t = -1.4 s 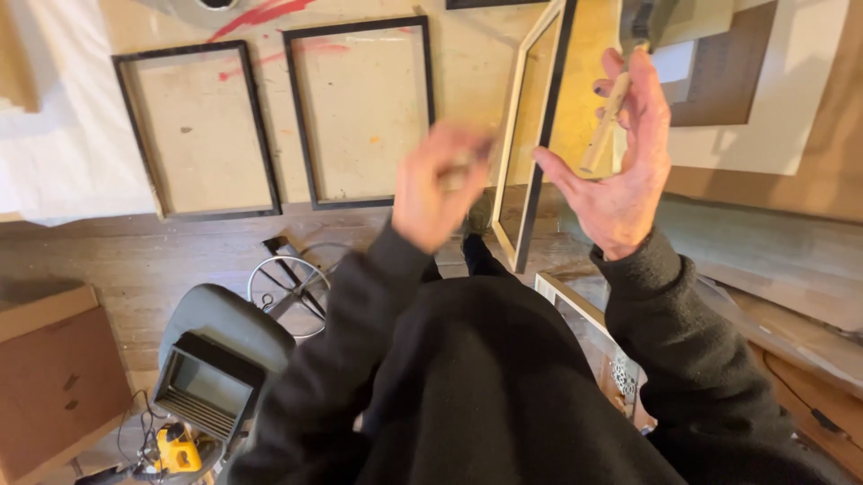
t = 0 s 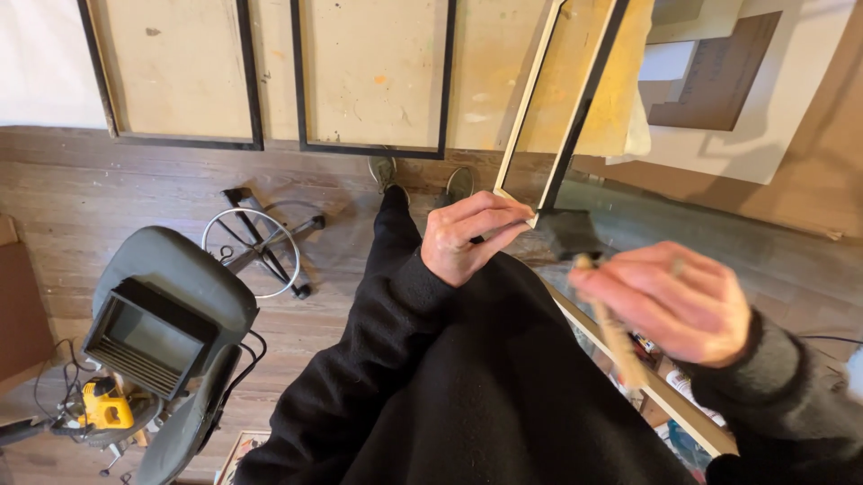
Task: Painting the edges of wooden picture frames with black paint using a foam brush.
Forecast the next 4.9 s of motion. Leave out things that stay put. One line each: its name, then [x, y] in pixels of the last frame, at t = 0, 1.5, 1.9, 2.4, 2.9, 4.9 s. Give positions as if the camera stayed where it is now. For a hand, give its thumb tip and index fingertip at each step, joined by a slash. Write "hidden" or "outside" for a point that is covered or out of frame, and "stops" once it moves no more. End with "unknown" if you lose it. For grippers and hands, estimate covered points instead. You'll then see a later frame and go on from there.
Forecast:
wooden picture frame with black edges: [561, 94] [559, 96] [566, 93] [568, 87] [566, 81] [591, 86]
foam brush with wooden handle: [593, 290] [688, 229] [636, 168] [664, 118] outside outside
right hand: [599, 283]/[589, 259] [674, 248]/[656, 235] [627, 174]/[616, 171] [667, 99]/[654, 99] outside/[734, 10] outside

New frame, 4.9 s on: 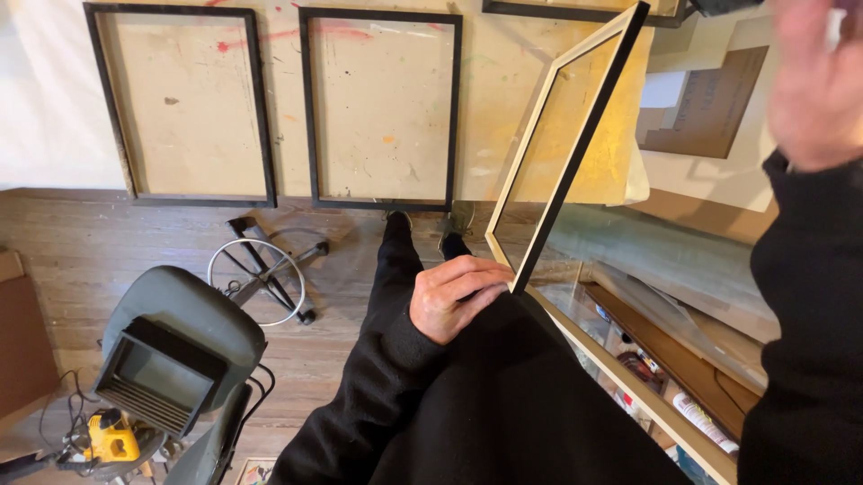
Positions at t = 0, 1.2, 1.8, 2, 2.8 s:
wooden picture frame with black edges: [564, 151] [564, 151] [338, 307] [230, 372] outside
foam brush with wooden handle: [752, 4] [674, 401] [641, 359] [536, 354] [37, 479]
left hand: [503, 286]/[507, 272] [522, 285]/[525, 267] [307, 327]/[273, 291] [122, 381]/[81, 359] outside
right hand: [833, 90]/[831, 70] [722, 432]/[779, 429] [531, 414]/[655, 413] [449, 397]/[528, 401] outside

